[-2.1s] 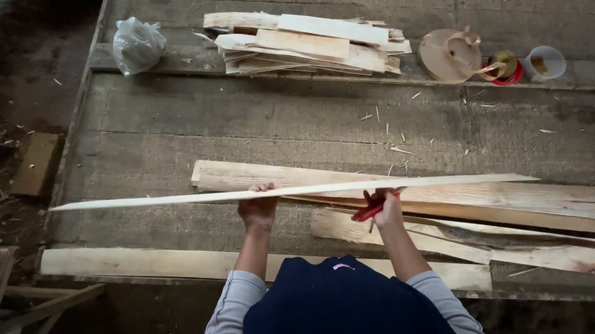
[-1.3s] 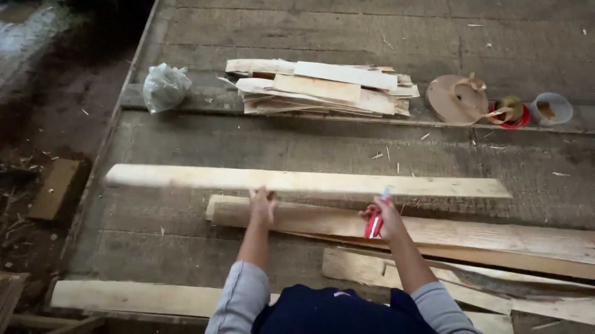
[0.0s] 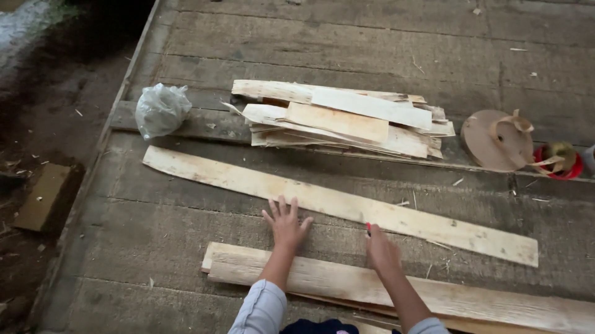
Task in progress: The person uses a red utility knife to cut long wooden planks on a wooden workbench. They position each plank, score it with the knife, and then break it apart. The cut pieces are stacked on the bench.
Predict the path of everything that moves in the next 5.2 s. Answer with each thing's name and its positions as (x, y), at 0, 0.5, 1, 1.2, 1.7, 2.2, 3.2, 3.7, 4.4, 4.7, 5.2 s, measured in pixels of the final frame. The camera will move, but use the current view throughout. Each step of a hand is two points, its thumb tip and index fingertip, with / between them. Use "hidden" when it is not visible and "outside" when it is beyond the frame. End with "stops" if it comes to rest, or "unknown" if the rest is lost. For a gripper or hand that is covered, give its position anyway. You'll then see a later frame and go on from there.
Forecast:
red utility knife: (369, 230) (352, 194) (346, 182) (357, 185) (387, 177) (380, 179) (386, 186) (365, 182) (366, 183) (368, 184) (374, 196)
long pale speckled plank: (335, 204) (315, 172) (311, 161) (311, 160) (310, 161) (312, 161) (307, 160) (293, 158) stops
left hand: (312, 217)/(295, 198) (301, 193)/(284, 178) (297, 185)/(282, 173) (296, 185)/(280, 172) (296, 186)/(280, 171) (296, 186)/(280, 171) (296, 187)/(274, 170) (297, 185)/(269, 170) stops
right hand: (371, 239)/(371, 238) (349, 201)/(354, 198) (340, 190)/(346, 191) (353, 188)/(357, 190) (386, 180)/(387, 180) (377, 189)/(380, 186) (382, 194)/(389, 181) (361, 189)/(366, 180) (363, 192)/(369, 180) (369, 175)/(366, 187) (366, 194)/(374, 182)

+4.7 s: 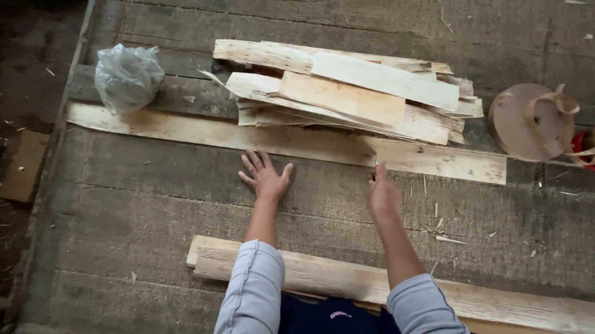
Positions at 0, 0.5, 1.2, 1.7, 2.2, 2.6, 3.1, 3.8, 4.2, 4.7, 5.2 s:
red utility knife: (376, 173) (380, 185) (358, 284) outside outside outside outside outside outside outside outside
left hand: (293, 167)/(261, 151) (293, 167)/(260, 150) (327, 298)/(316, 271) outside/(303, 329) outside outside outside outside outside outside outside
right hand: (378, 165)/(373, 175) (372, 182)/(381, 168) (360, 296)/(362, 293) outside outside outside outside outside outside stops

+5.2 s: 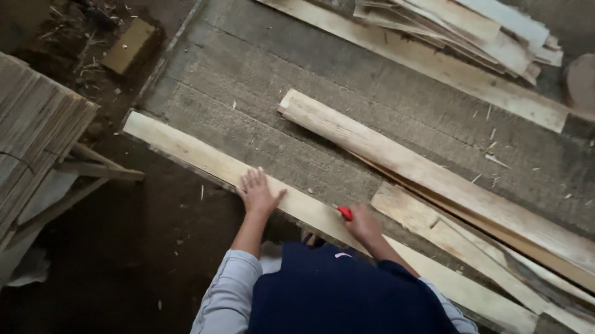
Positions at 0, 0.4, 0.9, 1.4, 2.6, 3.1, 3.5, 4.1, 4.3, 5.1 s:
red utility knife: (345, 213) (336, 199) (260, 171) (262, 163) (298, 203) (305, 210) (314, 204) (378, 242) (377, 244) (465, 222)
long smooth cream plank: (316, 213) (320, 211) (312, 207) (296, 203) (312, 210) (306, 208) (305, 208) (317, 213) (317, 213) (307, 210)
left hand: (285, 191)/(260, 168) (255, 176)/(236, 162) (184, 140)/(164, 129) (179, 143)/(161, 127) (195, 143)/(166, 124) (217, 160)/(219, 140) (281, 201)/(292, 192) (304, 214)/(312, 193) (307, 214)/(311, 197) (352, 209)/(351, 206)
right hand: (344, 222)/(349, 215) (333, 203)/(337, 200) (256, 177)/(261, 170) (254, 171)/(261, 170) (296, 201)/(300, 195) (305, 214)/(307, 194) (305, 205)/(312, 194) (381, 248)/(381, 238) (380, 248)/(380, 237) (463, 231)/(470, 225)

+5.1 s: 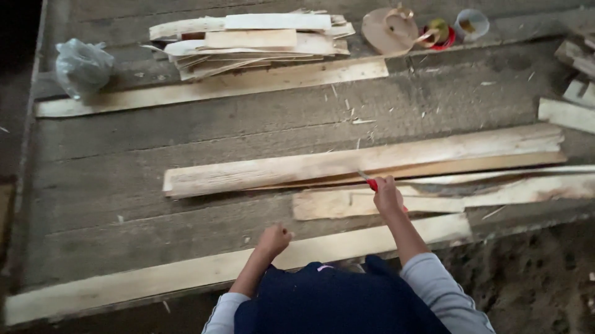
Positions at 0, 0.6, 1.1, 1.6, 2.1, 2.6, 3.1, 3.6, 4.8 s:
red utility knife: (374, 185) (400, 187) (369, 157) (373, 158) (377, 145) (387, 136) (378, 148) (384, 173) (508, 108)
long curled rough-grained plank: (370, 159) (370, 159) (382, 156) (372, 158) (382, 152) (371, 154) (358, 166) (349, 153) (457, 98)
split plank with dark stain: (488, 189) (486, 195) (450, 181) (442, 177) (429, 180) (434, 177) stops
left hand: (289, 234)/(288, 232) (378, 213)/(371, 218) (349, 196)/(347, 205) (347, 192)/(347, 194) (340, 194)/(341, 197) (339, 167)/(329, 166) (322, 169)/(318, 178) (279, 180)/(284, 182) (443, 164)/(440, 152)
right hand: (377, 192)/(378, 184) (405, 196)/(400, 185) (365, 143)/(364, 156) (376, 164)/(373, 154) (377, 148)/(377, 143) (388, 150)/(380, 142) (384, 156)/(378, 147) (381, 177)/(382, 169) (494, 111)/(500, 111)

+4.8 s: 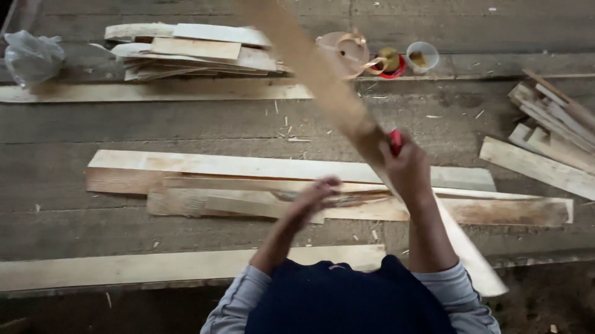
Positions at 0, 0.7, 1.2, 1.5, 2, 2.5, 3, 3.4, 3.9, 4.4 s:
red utility knife: (396, 142) (471, 122) (420, 201) (423, 239) (439, 247) (496, 240) (528, 243) (479, 238) (463, 233) (480, 235)
long curled rough-grained plank: (358, 125) (439, 106) (430, 160) (437, 204) (464, 252) (512, 250) (560, 247) (560, 245) (556, 246) (575, 247)
left hand: (332, 190)/(337, 178) (389, 213)/(358, 181) (339, 226)/(328, 192) (331, 254)/(328, 222) (360, 282)/(359, 241) (425, 277)/(425, 235) (477, 270)/(475, 231) (406, 235)/(404, 224) (354, 253)/(344, 245) (367, 254)/(364, 251)
right hand: (380, 143)/(391, 144) (462, 102)/(466, 102) (412, 187)/(418, 184) (414, 226)/(420, 231) (430, 239)/(433, 241) (487, 237)/(488, 236) (516, 242)/(517, 239) (471, 243)/(475, 234) (463, 244)/(463, 232) (477, 245)/(479, 232)

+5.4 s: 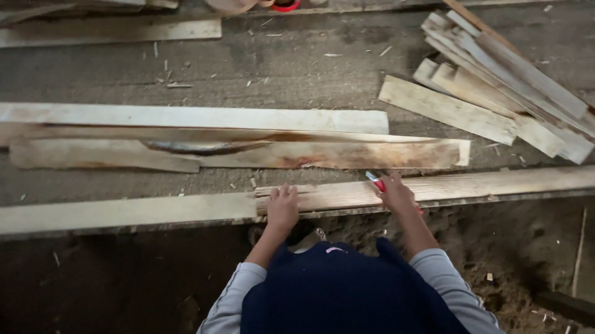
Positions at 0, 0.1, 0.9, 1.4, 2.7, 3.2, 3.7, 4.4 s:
red utility knife: (382, 186) (383, 188) (385, 189) (330, 183) (338, 186) (372, 172) (399, 166) (503, 139)
long curled rough-grained plank: (460, 186) (462, 185) (468, 184) (442, 185) (454, 181) (466, 181) (468, 180) (486, 182)
left hand: (297, 206)/(294, 189) (304, 203)/(303, 187) (311, 207)/(308, 187) (265, 203)/(264, 184) (305, 189)/(307, 171) (325, 189)/(324, 173) (352, 180)/(351, 170) (479, 151)/(471, 147)
right hand: (379, 196)/(379, 180) (379, 195)/(380, 177) (382, 193)/(382, 183) (318, 185)/(329, 183) (333, 191)/(340, 187) (367, 179)/(367, 170) (401, 174)/(399, 166) (500, 144)/(499, 128)

